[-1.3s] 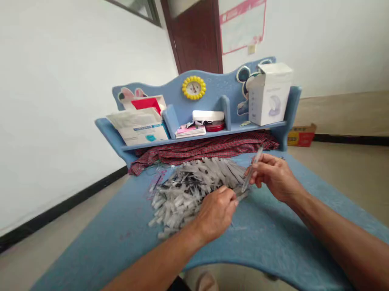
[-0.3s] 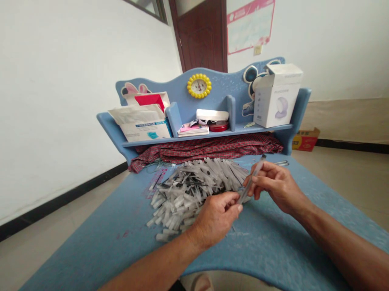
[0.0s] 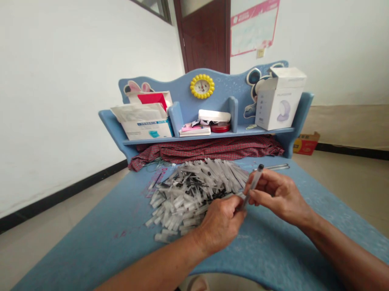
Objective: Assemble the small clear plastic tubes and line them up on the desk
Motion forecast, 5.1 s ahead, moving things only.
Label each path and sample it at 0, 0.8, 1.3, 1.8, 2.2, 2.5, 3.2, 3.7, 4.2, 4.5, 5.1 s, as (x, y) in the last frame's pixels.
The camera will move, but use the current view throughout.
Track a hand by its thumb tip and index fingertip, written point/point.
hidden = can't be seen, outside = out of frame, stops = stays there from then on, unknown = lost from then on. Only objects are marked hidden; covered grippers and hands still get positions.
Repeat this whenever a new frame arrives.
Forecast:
clear pen tube with black end: (252, 188) (247, 196) (247, 192) (242, 188) (248, 181) (269, 176) (269, 171) stops
left hand: (244, 214)/(244, 220) (239, 216)/(242, 204) (238, 217)/(243, 204) (233, 213)/(237, 191) (235, 211)/(235, 188) (229, 205)/(232, 203) (224, 194)/(225, 198) (225, 195)/(226, 199) (230, 208)/(228, 207) (226, 206)/(227, 210) (224, 193)/(225, 192)
right hand: (248, 194)/(250, 190) (244, 204)/(245, 209) (241, 202)/(244, 205) (251, 180)/(251, 180) (253, 184)/(245, 184) (276, 174)/(274, 174) (254, 184)/(253, 187) (245, 205)/(246, 209) (244, 204)/(246, 210) (244, 199)/(244, 203) (247, 194)/(248, 198)

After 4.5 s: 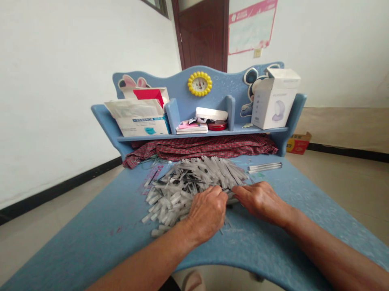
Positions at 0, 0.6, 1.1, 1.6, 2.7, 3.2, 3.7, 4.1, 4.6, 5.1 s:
clear pen tube: hidden hidden (259, 231) (258, 257) (245, 212) (245, 211) (247, 217) (244, 209) (232, 192) (225, 189)
thin black ink refill: hidden hidden hidden hidden (288, 182) (296, 186) (295, 191) (251, 205) hidden hidden
left hand: (222, 202)/(223, 206) (220, 189)/(222, 189) (256, 262)/(261, 246) outside/(261, 278) (246, 229)/(248, 231) (246, 227)/(245, 232) (247, 232)/(243, 237) (246, 225)/(245, 232) (235, 198)/(235, 206) (231, 191)/(232, 199)
right hand: (240, 195)/(240, 200) (242, 191)/(244, 194) (242, 190)/(245, 194) (225, 192)/(224, 189) (330, 181)/(327, 189) (344, 182)/(351, 196) (337, 179)/(335, 188) (275, 193)/(270, 197) (254, 197)/(254, 201) (243, 213)/(246, 217)

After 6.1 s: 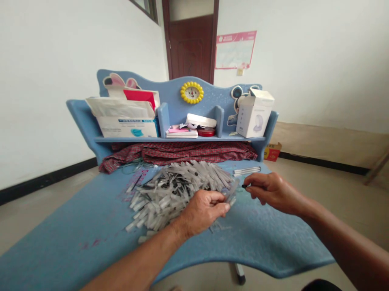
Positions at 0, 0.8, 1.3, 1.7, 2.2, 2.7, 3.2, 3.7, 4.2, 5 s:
clear pen tube: (229, 200) (233, 207) (234, 211) (236, 219) stops
small black end plug: (244, 186) (251, 191) (253, 195) (257, 204) (258, 208) (256, 205) (256, 205) (256, 201) (255, 201) (254, 205)
left hand: (229, 208)/(226, 218) (233, 219)/(230, 227) (233, 221)/(228, 231) (238, 231)/(233, 241) (241, 236)/(232, 249) (239, 231)/(235, 243) (240, 231)/(236, 243) (240, 230)/(234, 242) (238, 231)/(232, 243) (239, 232)/(231, 244)
right hand: (249, 190)/(245, 191) (256, 192)/(254, 195) (260, 195)/(263, 204) (262, 203)/(270, 213) (264, 211)/(268, 219) (258, 208)/(260, 214) (256, 206)/(261, 213) (255, 204)/(259, 208) (256, 205)/(256, 204) (255, 209)/(262, 215)

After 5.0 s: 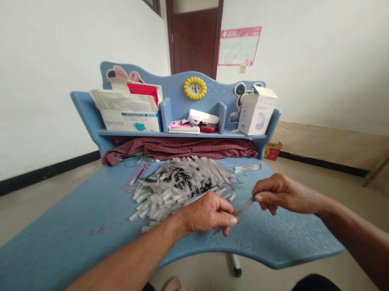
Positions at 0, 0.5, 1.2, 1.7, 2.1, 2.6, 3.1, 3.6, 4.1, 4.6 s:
clear pen tube: (236, 214) (236, 215) (225, 192) (218, 185) (218, 185) (218, 184) (212, 178) (217, 182) (229, 194) (231, 190)
small black end plug: (254, 198) (255, 201) (228, 166) hidden hidden hidden hidden hidden (231, 182) (233, 179)
clear pen cap: hidden hidden hidden hidden hidden hidden (238, 205) (232, 204) (228, 212) hidden
left hand: (238, 224)/(230, 235) (240, 227)/(230, 237) (230, 195)/(226, 202) (226, 186)/(222, 190) (225, 186)/(223, 190) (225, 186)/(222, 189) (219, 178)/(217, 179) (222, 182)/(221, 184) (231, 205)/(230, 208) (234, 200)/(232, 207)
right hand: (255, 202)/(261, 209) (255, 202)/(263, 211) (241, 193)/(243, 200) (233, 204)/(234, 207) (234, 200)/(240, 198) (235, 197)/(240, 199) (237, 208)/(242, 209) (231, 207)/(235, 207) (228, 211)/(231, 216) (231, 193)/(231, 185)

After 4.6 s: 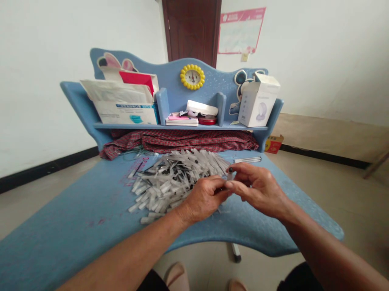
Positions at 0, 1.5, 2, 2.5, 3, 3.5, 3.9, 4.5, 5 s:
clear pen tube: (229, 182) (233, 181) (238, 179) (248, 164) (243, 163) (244, 164) (244, 164) (246, 164) (251, 165)
small black end plug: (230, 171) (242, 168) (250, 166) hidden hidden hidden hidden hidden hidden
clear pen cap: hidden hidden (226, 191) (238, 166) stops
left hand: (232, 192)/(230, 198) (228, 196)/(230, 199) (228, 197)/(228, 201) (227, 198)/(227, 197) (226, 200)/(226, 199) (226, 202)/(224, 203) (226, 203)/(223, 203) (224, 192)/(225, 194) (213, 176)/(217, 179)
right hand: (229, 184)/(228, 177) (236, 173)/(236, 172) (240, 190)/(236, 192) (254, 165)/(253, 165) (237, 166)/(237, 163) (236, 165)/(236, 165) (243, 167)/(241, 159) (248, 166)/(247, 160) (240, 177)/(238, 174)

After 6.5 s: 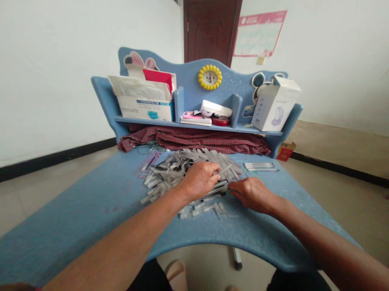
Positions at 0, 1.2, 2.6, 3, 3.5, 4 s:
clear pen tube: (220, 172) (223, 173) (229, 183) stops
thin black ink refill: (221, 192) (231, 193) hidden (259, 174) (235, 182) hidden
left hand: (218, 177)/(220, 177) (218, 182)/(220, 180) (218, 184)/(222, 187) (220, 187)/(225, 191) (223, 181)/(227, 183) (225, 188)/(224, 191)
right hand: (234, 191)/(235, 195) (249, 195)/(247, 196) unknown

